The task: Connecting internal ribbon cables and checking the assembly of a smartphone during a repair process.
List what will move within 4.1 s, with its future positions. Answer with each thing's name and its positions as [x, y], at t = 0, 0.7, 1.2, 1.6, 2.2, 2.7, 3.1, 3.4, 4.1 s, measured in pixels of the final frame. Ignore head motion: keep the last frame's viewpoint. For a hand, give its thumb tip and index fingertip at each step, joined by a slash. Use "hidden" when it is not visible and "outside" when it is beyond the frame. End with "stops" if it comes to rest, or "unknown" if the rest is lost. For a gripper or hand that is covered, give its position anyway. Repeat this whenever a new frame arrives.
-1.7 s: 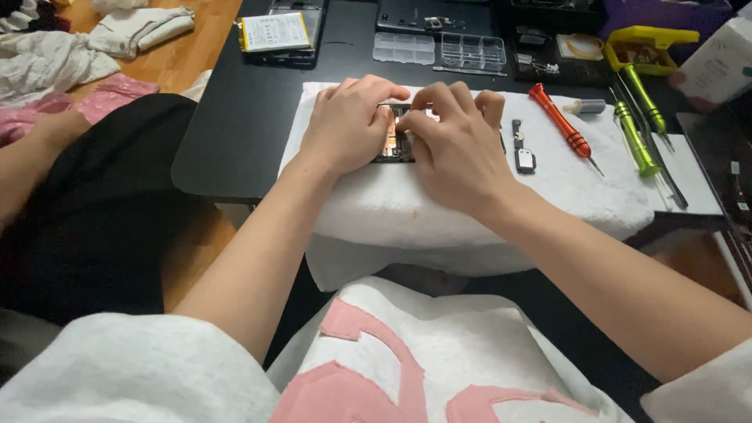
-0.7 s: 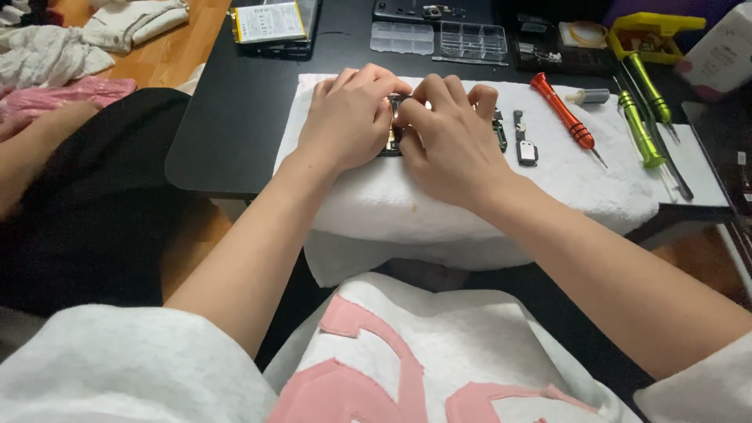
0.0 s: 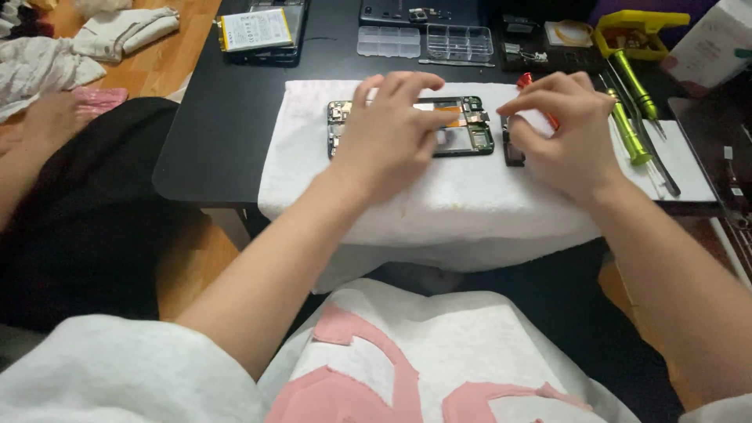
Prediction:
left hand: [434, 130]/[460, 120] [453, 139]/[464, 124] [457, 141]/[472, 124] [460, 140]/[478, 120] [461, 141]/[477, 122] [464, 140]/[476, 123] [464, 143]/[474, 124] [468, 143]/[477, 121] [470, 146]/[479, 126]
right hand: [516, 117]/[500, 113] [504, 127]/[481, 125] [503, 127]/[485, 127] [502, 126]/[484, 123] [500, 129]/[483, 130] [500, 129]/[480, 129] [502, 126]/[485, 137] [528, 110]/[501, 111] [508, 119]/[490, 143]

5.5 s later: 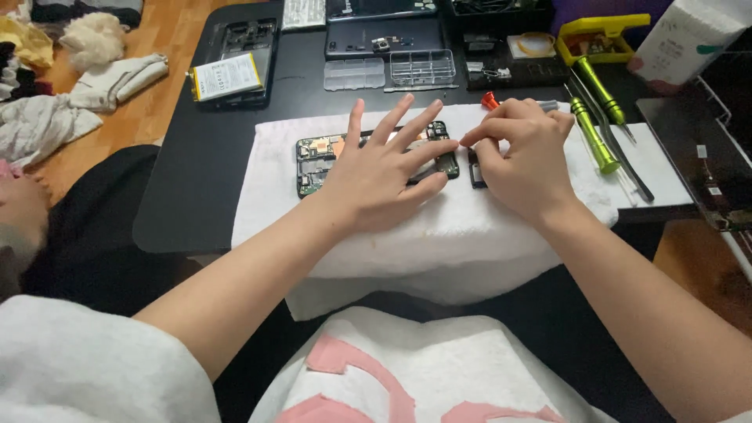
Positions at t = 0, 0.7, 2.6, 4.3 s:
left hand: [445, 177]/[459, 145] [444, 178]/[454, 141] [423, 161]/[420, 158] [411, 149]/[417, 143]
right hand: [485, 136]/[461, 149] [478, 142]/[450, 146] [702, 262]/[725, 259] [699, 244]/[689, 232]

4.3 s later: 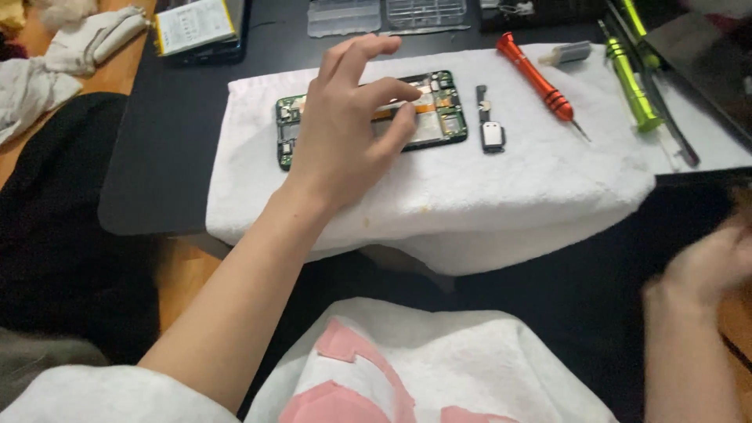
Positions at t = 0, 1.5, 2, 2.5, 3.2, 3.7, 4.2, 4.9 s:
left hand: [411, 102]/[418, 95] [404, 130]/[419, 127] [379, 130]/[394, 128] [358, 128]/[381, 123] [391, 72]/[396, 13] [330, 102]/[353, 90] [310, 98]/[341, 123] [314, 103]/[346, 125]
right hand: [736, 211]/[725, 196] [433, 121]/[424, 98] [423, 132]/[414, 114] [426, 132]/[415, 115] [440, 86]/[443, 12] [437, 121]/[427, 102] [440, 115]/[423, 116] [443, 111]/[427, 114]

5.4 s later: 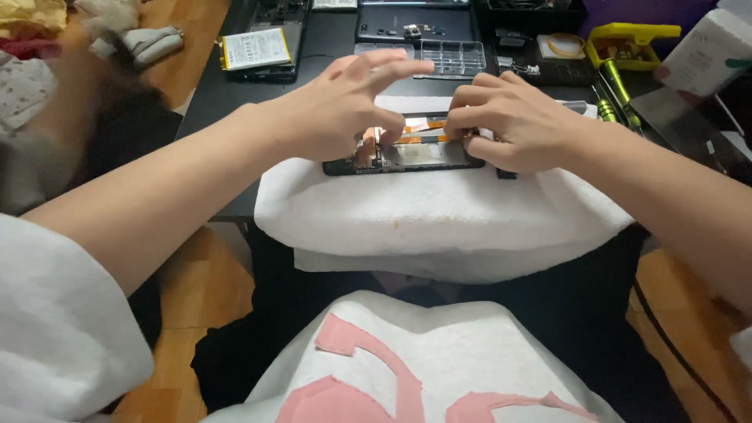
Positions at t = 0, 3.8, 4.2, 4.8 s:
open smartphone chassis with orange ribbon cables: [405, 143] [407, 114] [412, 97] [403, 90]
phone display panel with flex cable: [693, 127] hidden [601, 107] [461, 111]
left hand: [362, 141]/[381, 145] [390, 156]/[355, 85] [389, 148]/[348, 70] [381, 144]/[336, 64]

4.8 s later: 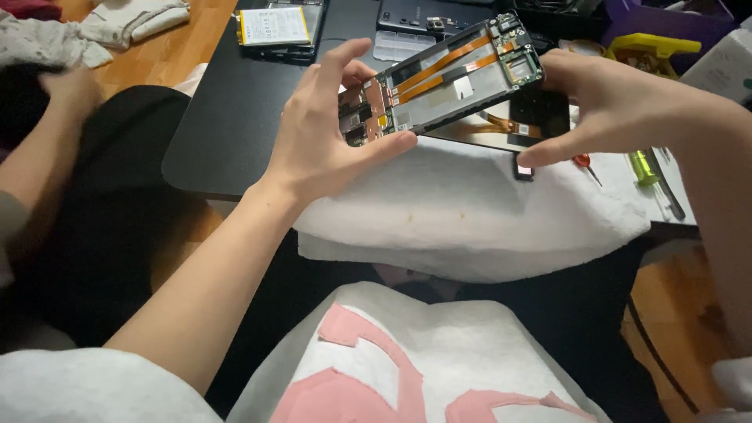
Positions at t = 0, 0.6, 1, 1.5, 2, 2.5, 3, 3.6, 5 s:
open smartphone chassis with orange ribbon cables: [437, 82] [435, 84] [433, 104] [435, 109] [442, 119] [444, 121] [447, 121] [447, 120] [447, 104]
phone display panel with flex cable: [493, 109] [495, 110] [495, 107] [480, 109] [458, 120] hidden hidden hidden hidden
left hand: [408, 136]/[370, 49] [409, 139]/[369, 51] [412, 152]/[379, 60] [413, 159]/[385, 62] [409, 177]/[398, 71] [403, 170]/[398, 66] [399, 172]/[398, 62] [405, 170]/[392, 58] [408, 163]/[382, 47]
right hand: [522, 161]/[530, 105] [535, 155]/[519, 60] [533, 157]/[514, 60] [524, 152]/[495, 12] [501, 162]/[470, 63] [507, 164]/[478, 71] [519, 162]/[483, 75] [522, 160]/[487, 77] [539, 122]/[509, 47]

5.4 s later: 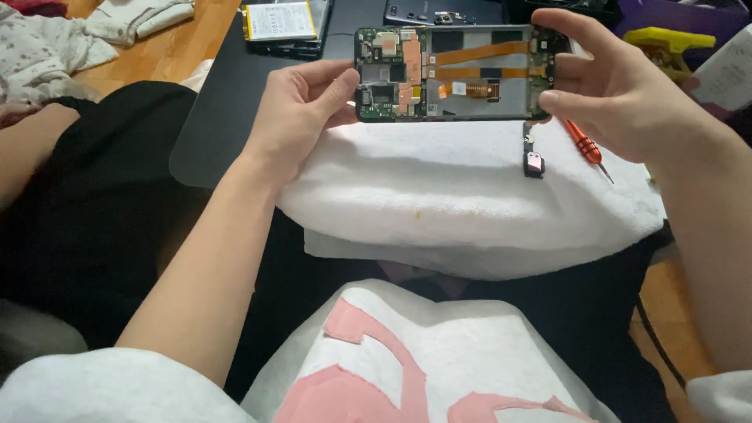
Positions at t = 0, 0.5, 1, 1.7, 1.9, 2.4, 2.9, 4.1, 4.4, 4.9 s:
open smartphone chassis with orange ribbon cables: [455, 74] [449, 81] [449, 88] [448, 90] [449, 88] [435, 101] [432, 115] [426, 137] stops
left hand: [354, 76]/[360, 62] [358, 78]/[370, 77] [376, 99]/[371, 58] [377, 110]/[364, 54] [380, 116]/[367, 54] [343, 59]/[358, 73] [347, 74]/[360, 82] [416, 170]/[426, 98] [417, 173]/[436, 120] [479, 190]/[481, 157]
right hand: [546, 100]/[534, 19] [537, 107]/[531, 29] [535, 113]/[529, 38] [549, 54]/[522, 42] [546, 45]/[521, 60] [532, 55]/[532, 89] [524, 81]/[542, 111] [509, 103]/[509, 120] [501, 110]/[495, 98] [499, 112]/[481, 100]

